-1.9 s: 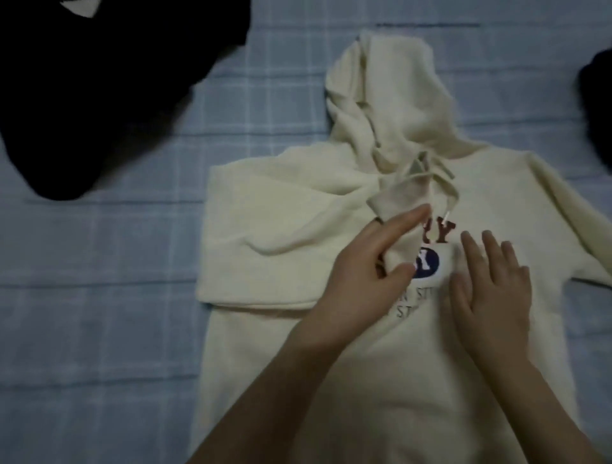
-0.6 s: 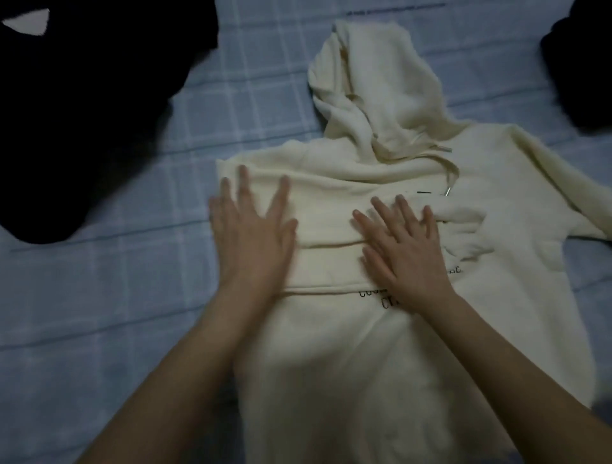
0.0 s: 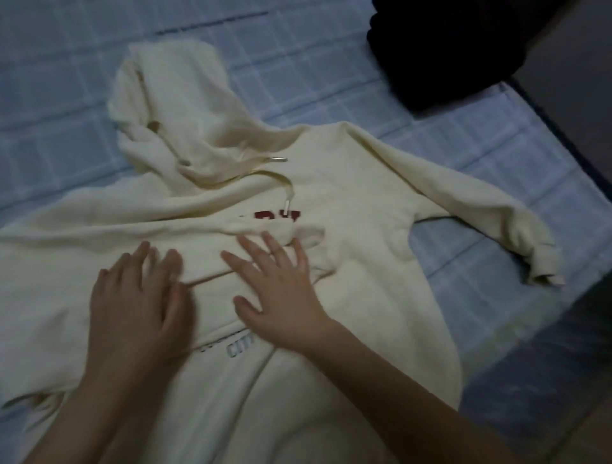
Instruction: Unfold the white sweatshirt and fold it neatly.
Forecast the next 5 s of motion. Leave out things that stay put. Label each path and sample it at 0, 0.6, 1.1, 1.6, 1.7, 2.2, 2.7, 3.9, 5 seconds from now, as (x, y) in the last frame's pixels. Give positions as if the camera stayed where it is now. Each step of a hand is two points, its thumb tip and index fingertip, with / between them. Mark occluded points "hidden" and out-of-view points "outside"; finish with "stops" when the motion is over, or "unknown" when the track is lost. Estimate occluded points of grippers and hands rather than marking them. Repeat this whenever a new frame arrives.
cream white hooded sweatshirt: (234, 306) (327, 218) (339, 202) (365, 200) (358, 202) (344, 215) (313, 236) (234, 313) (228, 310)
left hand: (179, 288)/(171, 262) (459, 208)/(447, 188) (459, 193)/(451, 174) (486, 200)/(473, 192) (488, 208)/(473, 198) (397, 183)/(384, 162) (328, 197)/(313, 165) (114, 295)/(68, 269) (188, 274)/(179, 240)
right hand: (238, 295)/(227, 252) (522, 200)/(506, 181) (493, 181)/(491, 157) (537, 196)/(544, 177) (533, 187)/(547, 165) (536, 158)/(564, 128) (439, 163)/(460, 113) (174, 350)/(154, 346) (279, 220)/(274, 192)

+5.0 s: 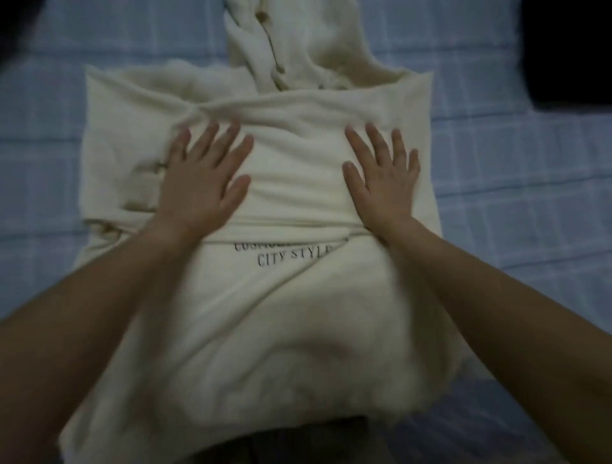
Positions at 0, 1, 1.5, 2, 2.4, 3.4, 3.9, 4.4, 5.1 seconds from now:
cream white hooded sweatshirt: (268, 225) (286, 246) (286, 250) (280, 269) (278, 269) (259, 311) (284, 139) (293, 138) (288, 128)
left hand: (246, 178)/(248, 143) (377, 342)/(376, 305) (393, 353)/(387, 314) (212, 374)/(190, 333) (129, 420)/(85, 402) outside (5, 180)/outside (163, 127)/(150, 89) (241, 81)/(244, 64)
right hand: (347, 161)/(352, 131) (413, 339)/(423, 305) (434, 374)/(446, 332) (400, 401)/(412, 352) (395, 398)/(405, 352) outside/(492, 424) (498, 187)/(547, 122) (395, 136)/(404, 96) (382, 10)/outside

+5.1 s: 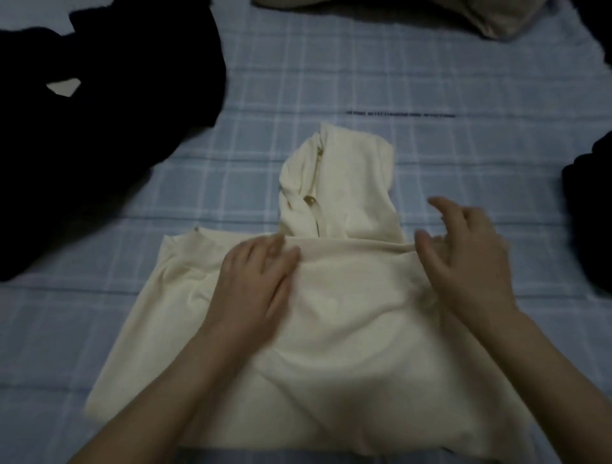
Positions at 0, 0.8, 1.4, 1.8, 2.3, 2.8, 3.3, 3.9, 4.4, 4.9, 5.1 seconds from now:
cream white hooded sweatshirt: (325, 320) (332, 277) (335, 301) (321, 351) (314, 345) (313, 339) (318, 344) (310, 349) (288, 374) (410, 356) (421, 334)
left hand: (287, 273)/(292, 251) (300, 150)/(306, 153) (313, 167)/(328, 140) (270, 338)/(313, 296) (338, 272)/(342, 234) (322, 331)/(325, 290) (320, 338)/(325, 298) (162, 338)/(156, 290) (168, 367)/(169, 284) (447, 402)/(441, 305) (487, 391)/(492, 312)
right hand: (421, 232)/(430, 201) (368, 162)/(390, 121) (436, 153)/(416, 129) (381, 358)/(378, 307) (365, 261)/(361, 228) (343, 329)/(348, 289) (348, 332)/(350, 290) (318, 336)/(329, 294) (318, 337)/(330, 293) (479, 362)/(468, 311) (518, 361)/(498, 315)

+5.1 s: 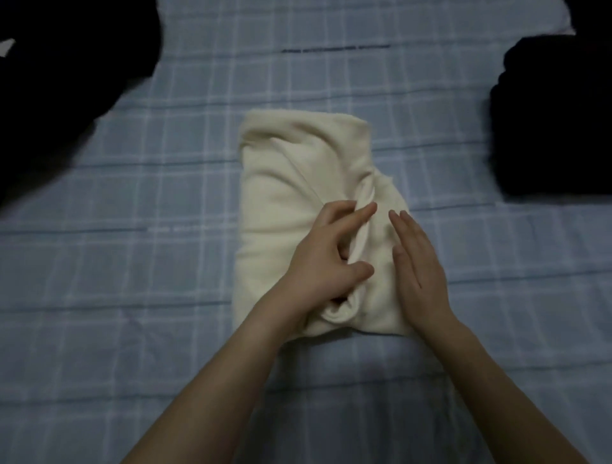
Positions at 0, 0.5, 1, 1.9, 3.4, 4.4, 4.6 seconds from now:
cream white hooded sweatshirt: (316, 230) (332, 230) (335, 230) (333, 242) hidden hidden hidden
left hand: (368, 269)/(374, 205) (406, 265)/(395, 210) (308, 211)/(308, 168) (327, 231)/(311, 191) unknown
right hand: (399, 245)/(392, 214) (399, 243)/(401, 215) (393, 257)/(404, 214) (350, 225)/(354, 192) unknown

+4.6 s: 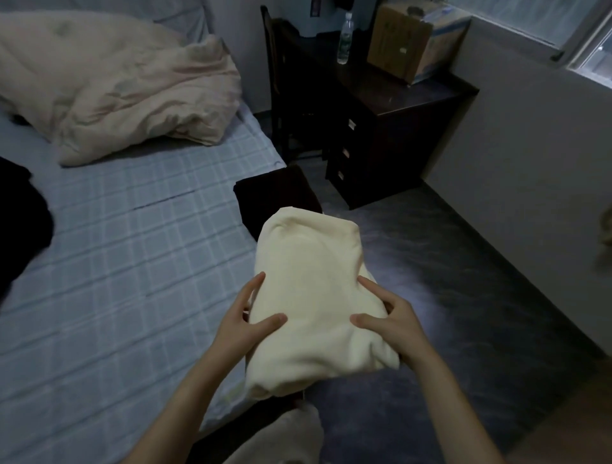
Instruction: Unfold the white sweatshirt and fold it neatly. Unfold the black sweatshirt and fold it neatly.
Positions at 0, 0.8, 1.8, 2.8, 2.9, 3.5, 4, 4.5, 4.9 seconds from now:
cream white hooded sweatshirt: (314, 299) (288, 246) (301, 262) (299, 261) (300, 256) (299, 266) (293, 255) stops
left hand: (283, 314)/(264, 272) (278, 250)/(244, 233) (331, 251)/(306, 262) (320, 260)/(299, 262) (307, 244)/(289, 241) (298, 247)/(284, 244) (329, 216)/(314, 202) (396, 376)/(360, 371) (323, 446)/(286, 443)
right hand: (353, 322)/(359, 281) (318, 229)/(308, 207) (316, 230)/(295, 225) (313, 223)/(300, 213) (312, 227)/(302, 217) (310, 244)/(301, 235) (345, 200)/(326, 191) (400, 336)/(365, 320) (319, 400)/(289, 388)

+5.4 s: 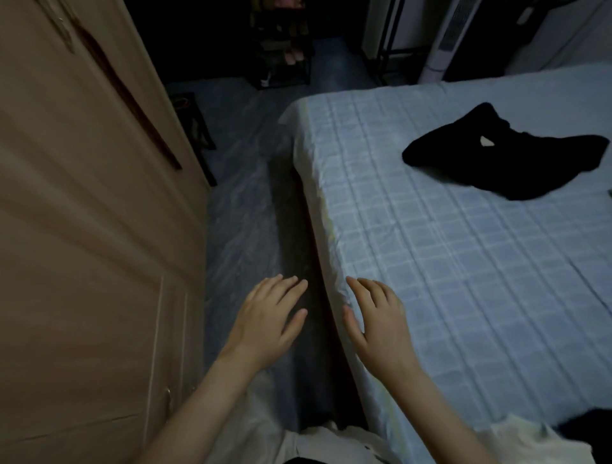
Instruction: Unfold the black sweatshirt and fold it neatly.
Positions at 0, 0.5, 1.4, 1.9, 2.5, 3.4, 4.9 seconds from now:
black sweatshirt with white patch: (502, 158) (502, 158) (502, 158) (502, 158) (474, 168) (460, 159) (405, 195)
left hand: (303, 310)/(303, 288) (273, 147)/(282, 144) (387, 97)/(398, 100) (438, 110)/(453, 101) (439, 148)/(446, 147) (414, 131)/(425, 121) (394, 150)/(404, 148)
right hand: (347, 304)/(350, 283) (309, 164)/(321, 157) (403, 118)/(415, 121) (447, 128)/(462, 128) (437, 164)/(450, 170) (433, 170)/(454, 165) (385, 162)/(400, 159)

